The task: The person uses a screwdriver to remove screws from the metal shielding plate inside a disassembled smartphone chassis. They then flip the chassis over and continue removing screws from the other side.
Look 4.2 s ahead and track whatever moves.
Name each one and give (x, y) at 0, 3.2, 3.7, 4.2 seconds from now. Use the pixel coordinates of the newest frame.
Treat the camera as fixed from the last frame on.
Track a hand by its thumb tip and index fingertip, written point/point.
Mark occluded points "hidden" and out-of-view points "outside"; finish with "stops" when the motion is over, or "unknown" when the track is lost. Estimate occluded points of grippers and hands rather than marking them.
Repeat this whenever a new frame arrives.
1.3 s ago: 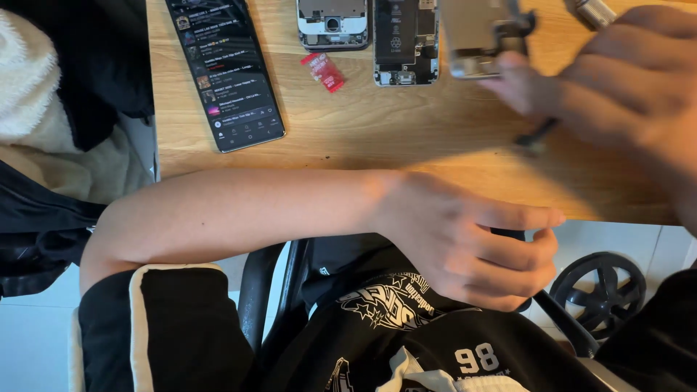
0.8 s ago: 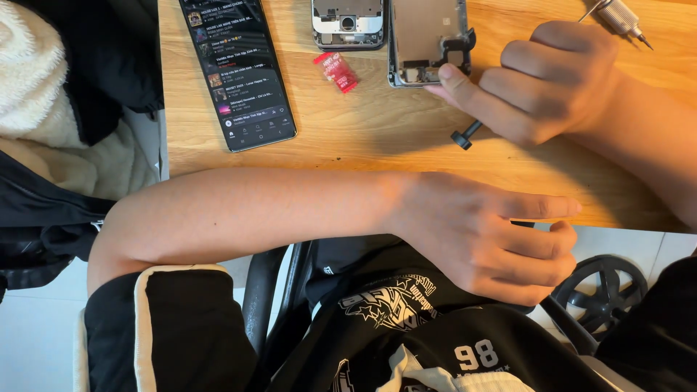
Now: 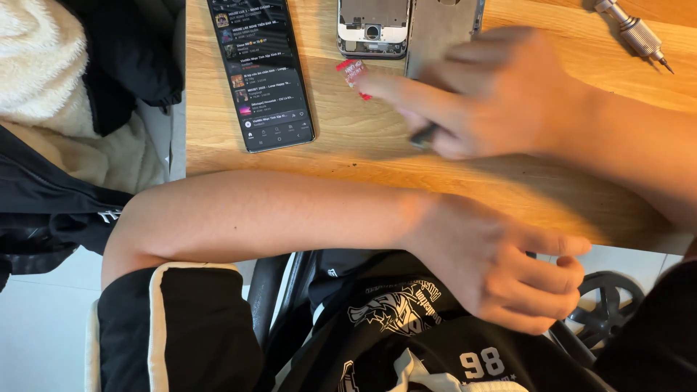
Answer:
black precision screwdriver: (429, 132) hidden hidden outside
left hand: (564, 315)/(540, 298) (526, 207)/(539, 210) (523, 209)/(538, 210) (536, 216)/(556, 220)

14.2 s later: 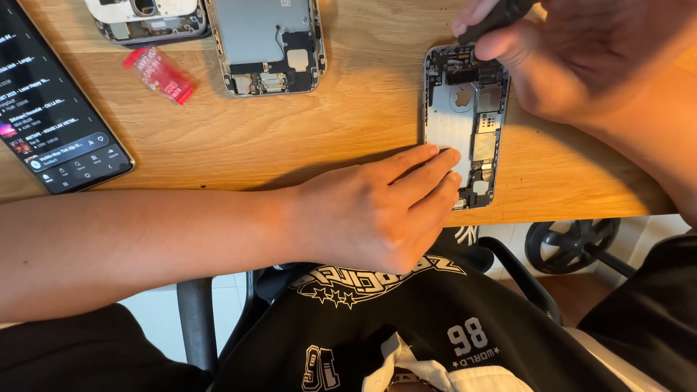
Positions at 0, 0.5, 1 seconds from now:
black precision screwdriver: (498, 17) (526, 15) (535, 27)
left hand: (439, 210)/(447, 192) (425, 200)/(443, 185) (429, 204)/(447, 187)
right hand: (483, 15)/(486, 34) (404, 44)/(404, 1) (564, 34)/(541, 60)

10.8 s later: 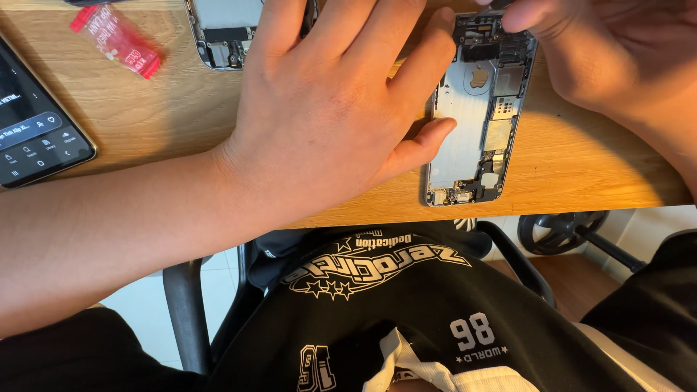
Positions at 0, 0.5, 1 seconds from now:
left hand: (438, 110)/(426, 27) (437, 105)/(447, 28) (440, 102)/(444, 26)

